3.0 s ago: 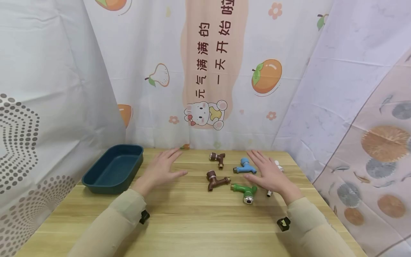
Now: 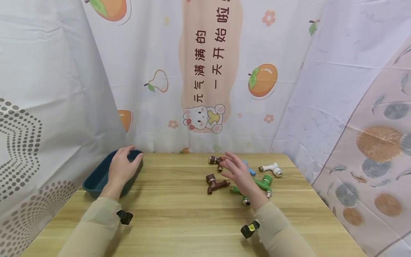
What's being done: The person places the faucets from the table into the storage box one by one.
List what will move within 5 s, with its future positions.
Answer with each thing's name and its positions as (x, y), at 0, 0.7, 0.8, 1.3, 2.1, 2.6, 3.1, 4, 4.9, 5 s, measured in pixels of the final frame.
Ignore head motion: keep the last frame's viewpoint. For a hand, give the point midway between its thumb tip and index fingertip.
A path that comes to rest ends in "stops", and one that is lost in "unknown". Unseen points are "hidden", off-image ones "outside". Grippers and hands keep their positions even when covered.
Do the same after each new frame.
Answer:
left hand: (134, 151) (125, 153) (124, 154) (118, 156) (108, 159) (103, 161) (98, 164) (90, 173) (87, 177) (87, 177)
right hand: (225, 157) (215, 160) (213, 161) (205, 163) (194, 167) (189, 170) (184, 171) (180, 172) stops

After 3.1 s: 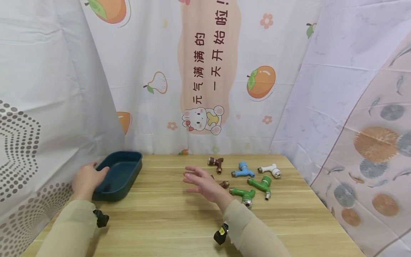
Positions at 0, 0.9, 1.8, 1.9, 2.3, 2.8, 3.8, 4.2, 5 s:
dark teal storage box: (114, 176) (113, 176) (114, 176) (114, 176) (118, 175) (123, 175) (134, 174) (138, 174) (147, 175)
left hand: (96, 166) (89, 175) (85, 179) (86, 178) (88, 177) (94, 177) (105, 175) (110, 175) (121, 176)
right hand: (183, 172) (179, 174) (179, 175) (179, 175) (182, 174) (187, 173) (194, 172) (197, 171) (204, 170)

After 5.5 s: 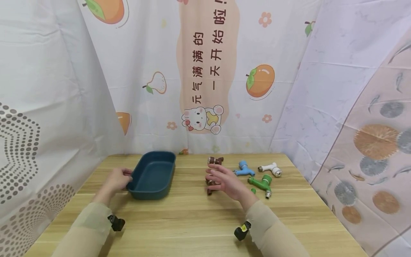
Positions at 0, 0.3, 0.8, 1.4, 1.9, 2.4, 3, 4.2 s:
dark teal storage box: (152, 176) (156, 176) (163, 176) (171, 178) (176, 179) (180, 179) stops
left hand: (127, 178) (132, 179) (139, 179) (147, 180) (154, 182) (157, 183) (158, 181) (159, 176)
right hand: (208, 169) (210, 169) (215, 168) (221, 168) (226, 168) (231, 169) (230, 167) (211, 170)

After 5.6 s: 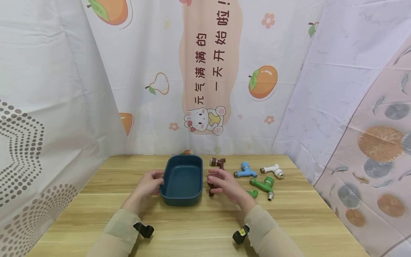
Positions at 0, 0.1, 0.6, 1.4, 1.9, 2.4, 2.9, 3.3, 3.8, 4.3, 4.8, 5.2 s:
right hand: (207, 175) (207, 175) (211, 172) (229, 165) (241, 166) (247, 172) (247, 178) (248, 184) (248, 188) (247, 192) (245, 196) (245, 198)

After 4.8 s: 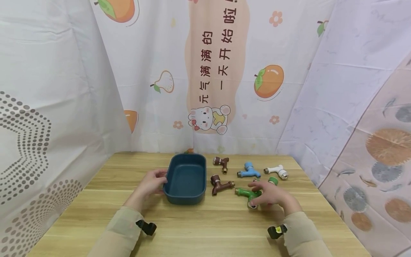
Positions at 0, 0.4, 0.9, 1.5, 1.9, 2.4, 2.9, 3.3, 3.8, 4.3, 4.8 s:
green faucet with chrome knob: (249, 196) (249, 196) (249, 196) (249, 195) (249, 195) (250, 194) (252, 187) (254, 184) (252, 182) (248, 181) (240, 178)
right hand: (249, 196) (248, 198) (247, 198) (248, 200) (248, 200) (249, 198) (251, 190) (252, 187) (251, 185) (245, 185) (238, 181)

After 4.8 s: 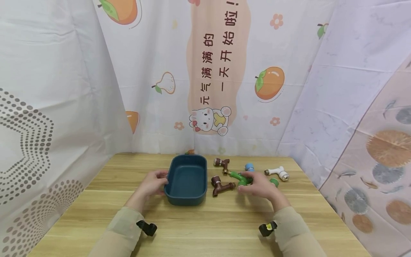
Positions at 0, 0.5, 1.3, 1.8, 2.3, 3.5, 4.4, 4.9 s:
green faucet with chrome knob: (241, 179) (233, 175) (221, 168) (212, 164) (205, 164) (194, 171) (192, 178) (192, 178)
right hand: (238, 182) (229, 178) (217, 170) (207, 166) (200, 166) (191, 175) (189, 173) (193, 171)

